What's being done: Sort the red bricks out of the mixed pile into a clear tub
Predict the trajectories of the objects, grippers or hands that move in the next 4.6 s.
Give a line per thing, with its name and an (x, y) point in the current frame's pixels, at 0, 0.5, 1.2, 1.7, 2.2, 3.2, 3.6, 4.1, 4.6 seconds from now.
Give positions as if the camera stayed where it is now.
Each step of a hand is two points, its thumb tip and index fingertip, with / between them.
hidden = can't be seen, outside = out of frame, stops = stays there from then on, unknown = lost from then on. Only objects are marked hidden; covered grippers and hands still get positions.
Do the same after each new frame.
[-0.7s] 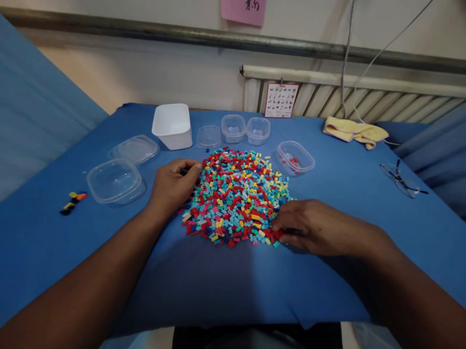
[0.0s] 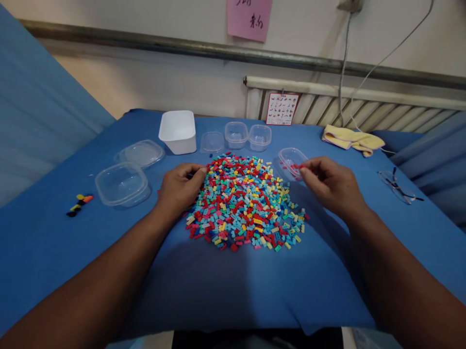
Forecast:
small red brick: hidden hidden hidden hidden hidden (289, 214) (298, 182) hidden hidden
right hand: (300, 171)/(299, 172) (299, 182)/(293, 179) (279, 224)/(279, 223) (284, 232)/(280, 235) (292, 238)/(289, 240) (288, 215)/(291, 222) (298, 182)/(297, 185) (308, 161)/(304, 157) (264, 225)/(254, 217)

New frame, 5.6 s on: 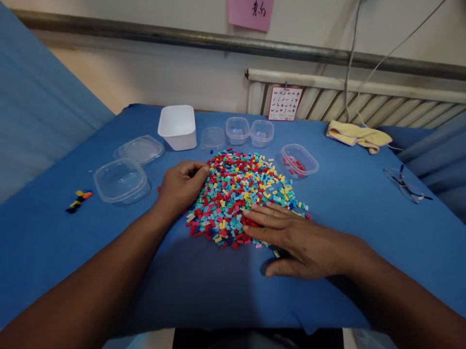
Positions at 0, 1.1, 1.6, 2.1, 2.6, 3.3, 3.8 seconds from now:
right hand: (266, 279)/(240, 232) (281, 212)/(269, 203) (298, 202)/(294, 204) (294, 228)/(290, 223) (280, 226)/(275, 209) (282, 216)/(271, 215) (274, 219)/(266, 218)

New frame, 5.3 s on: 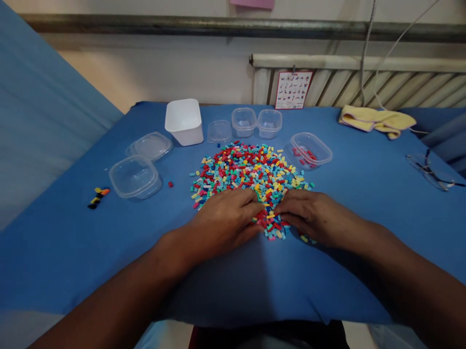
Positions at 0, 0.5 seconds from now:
left hand: (263, 230)/(263, 213) (236, 186)/(235, 181)
right hand: (281, 218)/(278, 221) (284, 218)/(287, 225)

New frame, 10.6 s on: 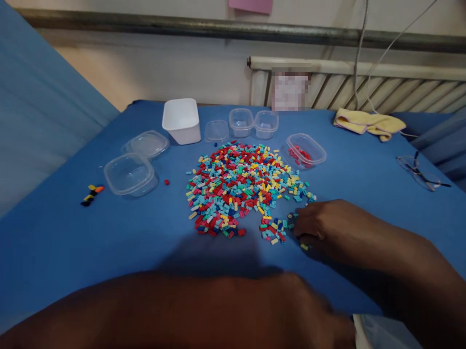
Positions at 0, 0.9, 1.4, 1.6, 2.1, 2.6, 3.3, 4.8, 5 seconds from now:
small red brick: hidden (281, 237) (294, 221) (299, 215) hidden hidden hidden hidden hidden
right hand: (304, 236)/(307, 246) (287, 235)/(280, 236) (289, 241)/(293, 243) (292, 227)/(294, 226) (296, 202)/(292, 201) (317, 154)/(313, 149) (271, 207)/(265, 200) (314, 158)/(310, 153) (287, 184)/(282, 182)

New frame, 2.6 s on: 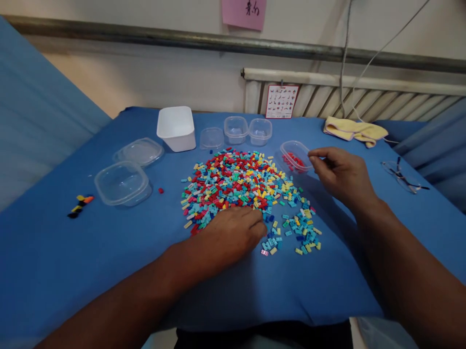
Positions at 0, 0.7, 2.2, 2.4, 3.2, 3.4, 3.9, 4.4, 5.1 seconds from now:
left hand: (260, 233)/(255, 236) (267, 210)/(263, 209) (250, 231)/(247, 231) (252, 234)/(247, 237) (236, 239)/(237, 252) (238, 240)/(237, 253) (243, 242)/(241, 254) (239, 232)/(237, 239) (241, 250)/(237, 256)
right hand: (310, 161)/(305, 156) (268, 214)/(262, 208) (307, 165)/(303, 160) (282, 191)/(277, 189) (270, 215)/(267, 219) (272, 214)/(266, 217) (272, 216)/(265, 217) (269, 220)/(265, 222) (265, 227)/(262, 229)

